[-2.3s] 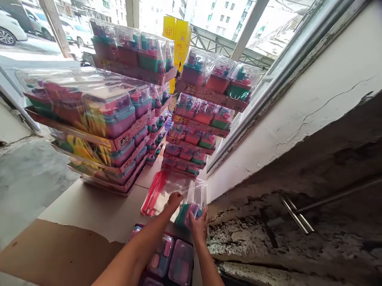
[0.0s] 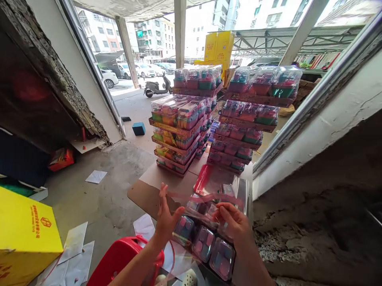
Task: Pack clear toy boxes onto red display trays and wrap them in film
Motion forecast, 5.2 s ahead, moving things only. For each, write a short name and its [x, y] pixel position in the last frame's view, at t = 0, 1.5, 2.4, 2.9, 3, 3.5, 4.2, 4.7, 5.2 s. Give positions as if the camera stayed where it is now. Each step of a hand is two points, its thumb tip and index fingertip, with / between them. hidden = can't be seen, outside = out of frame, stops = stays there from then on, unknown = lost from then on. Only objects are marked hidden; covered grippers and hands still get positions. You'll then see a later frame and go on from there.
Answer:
clear plastic film sheet with red strip: [194, 218] [161, 244] [161, 244] [195, 257] [196, 255] [172, 257] [178, 262] [139, 255] [140, 213]
left hand: [182, 206]/[171, 189] [162, 228]/[172, 211] [152, 187]/[164, 175] [167, 212]/[176, 215] [170, 216]/[179, 218] [185, 238]/[187, 243] [185, 249]/[194, 252] [156, 221]/[158, 221] [150, 192]/[152, 193]
right hand: [220, 206]/[216, 207] [157, 233]/[173, 229] [215, 238]/[220, 241] [259, 256]/[264, 265] [253, 253]/[263, 266] [182, 240]/[183, 230] [193, 239]/[192, 244] unknown

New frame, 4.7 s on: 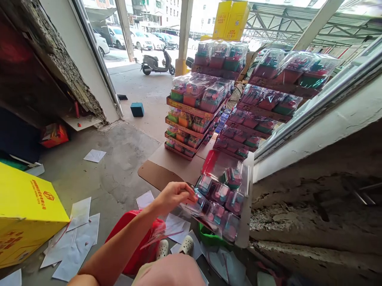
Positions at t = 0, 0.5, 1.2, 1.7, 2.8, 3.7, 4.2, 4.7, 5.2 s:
clear plastic film sheet with red strip: [182, 221] [182, 187] [219, 166] [233, 172] [214, 223] [206, 202] [211, 216] [214, 218] [211, 225]
left hand: [194, 194]/[193, 195] [192, 169]/[189, 171] [199, 159]/[197, 163] [211, 178]/[209, 182] [188, 226]/[185, 234] [180, 227]/[185, 233] [184, 226]/[185, 232] [187, 222]/[188, 228] [187, 229]/[186, 233]

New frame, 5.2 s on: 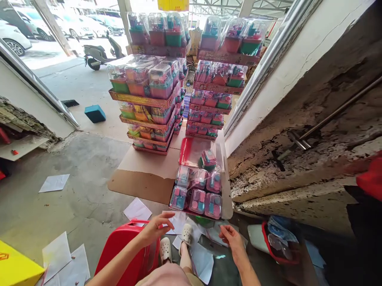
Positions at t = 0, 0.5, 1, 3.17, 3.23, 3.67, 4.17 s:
clear plastic film sheet with red strip: [197, 213] [201, 202] [198, 195] [163, 182] [159, 180] [147, 180] [146, 180]
left hand: [174, 229]/[175, 233] [179, 187]/[180, 176] [190, 165]/[189, 168] unknown
right hand: [221, 225]/[222, 231] [222, 215]/[222, 221] [223, 213]/[220, 220] [178, 203]/[182, 202] [173, 199]/[177, 199] [166, 196]/[169, 196] [163, 198]/[167, 198]

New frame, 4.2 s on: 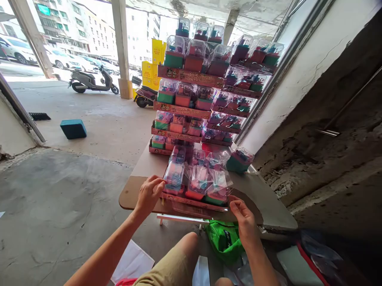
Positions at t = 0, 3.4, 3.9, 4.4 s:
clear plastic film sheet with red strip: [197, 179] [189, 148] [192, 151] [196, 159]
left hand: [165, 183]/[167, 191] [172, 165]/[174, 160] unknown

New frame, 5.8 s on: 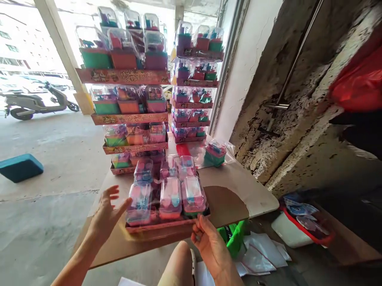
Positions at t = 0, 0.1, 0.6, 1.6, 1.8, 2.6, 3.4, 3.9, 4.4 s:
clear toy box with green base: [215, 153] [215, 153] [215, 153] [211, 140] [207, 141] [183, 150] stops
left hand: [131, 195]/[123, 190] [141, 190]/[134, 174] [188, 188]/[191, 172] [190, 192]/[189, 167] [188, 191]/[187, 168] [136, 204]/[134, 188] [132, 234]/[133, 239] [131, 228]/[132, 233] [131, 229]/[132, 231]
right hand: [202, 216]/[202, 218] [204, 220]/[204, 221] [218, 221]/[216, 225] [213, 138]/[219, 130] unknown

